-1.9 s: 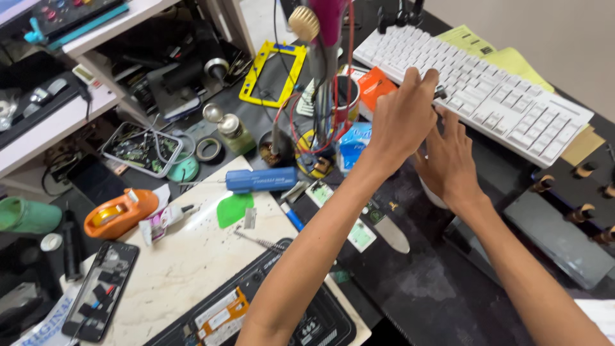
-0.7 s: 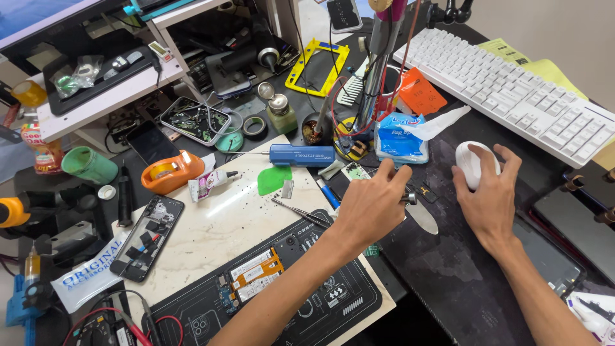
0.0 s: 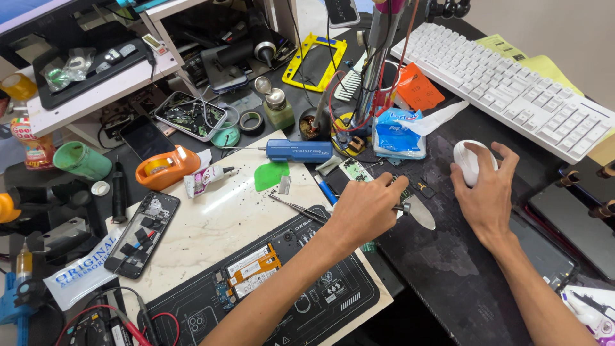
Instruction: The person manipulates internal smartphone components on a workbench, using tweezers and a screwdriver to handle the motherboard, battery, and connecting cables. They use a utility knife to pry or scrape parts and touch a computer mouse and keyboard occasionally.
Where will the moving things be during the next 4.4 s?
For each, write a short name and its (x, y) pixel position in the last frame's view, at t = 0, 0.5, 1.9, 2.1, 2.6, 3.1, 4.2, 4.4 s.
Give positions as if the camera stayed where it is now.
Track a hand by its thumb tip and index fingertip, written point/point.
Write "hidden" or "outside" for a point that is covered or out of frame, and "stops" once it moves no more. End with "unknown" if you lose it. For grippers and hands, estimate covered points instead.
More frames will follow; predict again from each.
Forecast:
black screwdriver with silver cap: (399, 207) (400, 207) (412, 162) (411, 161) (410, 119) (401, 122) stops
left hand: (389, 203)/(398, 185) (388, 204)/(398, 187) (404, 161)/(419, 143) (402, 161)/(422, 139) (427, 107)/(445, 107) (418, 109)/(434, 114) (413, 114)/(431, 112) (413, 113)/(430, 113)
right hand: (453, 167)/(468, 147) (451, 168)/(465, 147) (430, 62)/(452, 42) (427, 52)/(452, 42) (415, 53)/(435, 40) (420, 64)/(450, 36) (444, 52)/(451, 36) (423, 51)/(430, 42)

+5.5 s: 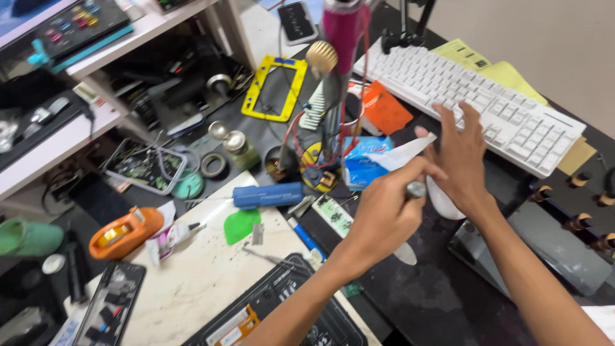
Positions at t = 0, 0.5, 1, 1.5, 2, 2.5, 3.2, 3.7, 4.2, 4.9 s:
black screwdriver with silver cap: (414, 190) (401, 230) (380, 245) (383, 249) (386, 247) (384, 244) (384, 246) (383, 247) (381, 245) (371, 251)
white computer mouse: (444, 195) (451, 180) (451, 179) (451, 178) (451, 177) (452, 176) (451, 175) (450, 180) (456, 178) (445, 181)
left hand: (416, 193)/(438, 175) (396, 235)/(417, 219) (375, 250)/(391, 238) (387, 251)/(392, 239) (393, 249)/(392, 237) (391, 247)/(391, 234) (392, 250)/(391, 237) (390, 249)/(390, 236) (389, 248)/(389, 234) (378, 255)/(378, 240)
right hand: (422, 139)/(439, 107) (427, 195)/(440, 160) (429, 194)/(445, 165) (430, 193)/(442, 166) (428, 193)/(439, 168) (429, 193)/(439, 168) (428, 193)/(440, 168) (431, 198)/(438, 169) (435, 196)/(443, 172) (426, 199)/(434, 173)

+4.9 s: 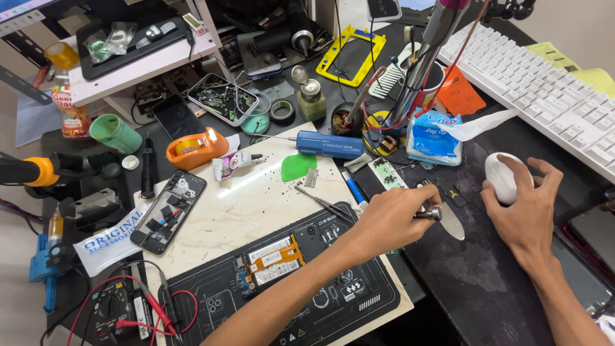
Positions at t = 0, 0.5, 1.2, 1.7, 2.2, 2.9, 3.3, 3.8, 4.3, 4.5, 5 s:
black screwdriver with silver cap: (425, 214) (363, 229) (344, 238) (347, 242) (347, 246) (351, 242) (385, 221) (397, 224) stops
white computer mouse: (507, 177) (494, 175) (494, 179) (492, 180) (507, 175) (512, 175) stops
left hand: (431, 219)/(435, 205) (365, 233)/(370, 220) (353, 235)/(355, 226) (356, 239)/(359, 232) (360, 240)/(359, 235) (362, 240)/(366, 233) (393, 222)/(396, 210) (402, 227)/(409, 213) (400, 230)/(409, 216) stops
right hand: (486, 187)/(502, 163) (481, 189)/(497, 168) (483, 192)/(493, 176) (481, 191)/(494, 170) (488, 186)/(502, 170) (493, 185)/(505, 171) (493, 184)/(506, 170) (493, 186)/(506, 171) (491, 183)/(508, 169) (490, 183)/(509, 169) (491, 182)/(514, 167)

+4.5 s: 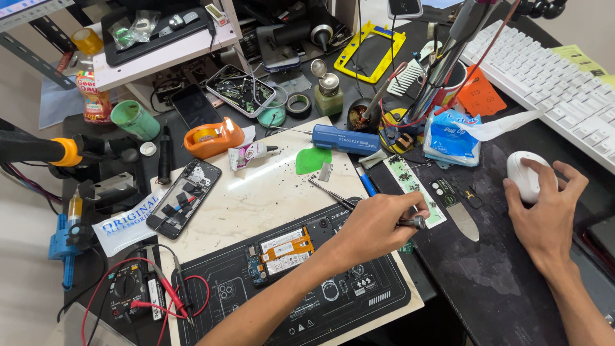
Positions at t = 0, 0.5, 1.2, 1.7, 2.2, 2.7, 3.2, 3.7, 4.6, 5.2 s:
black screwdriver with silver cap: (406, 222) (408, 225) (387, 176) (366, 177) (343, 211) (389, 220) (386, 221) stops
left hand: (412, 226)/(421, 213) (416, 228)/(422, 216) (385, 187)/(397, 163) (343, 204)/(328, 160) (342, 223)/(342, 208) (388, 231)/(390, 220) (385, 232)/(386, 222) stops
right hand: (506, 185)/(527, 171) (507, 184)/(532, 169) (465, 192)/(466, 177) (364, 187)/(360, 177) (402, 208)/(406, 186) (510, 185)/(529, 161) (511, 185)/(527, 162) (505, 184)/(522, 163) (506, 188)/(520, 163) (499, 189)/(519, 165)

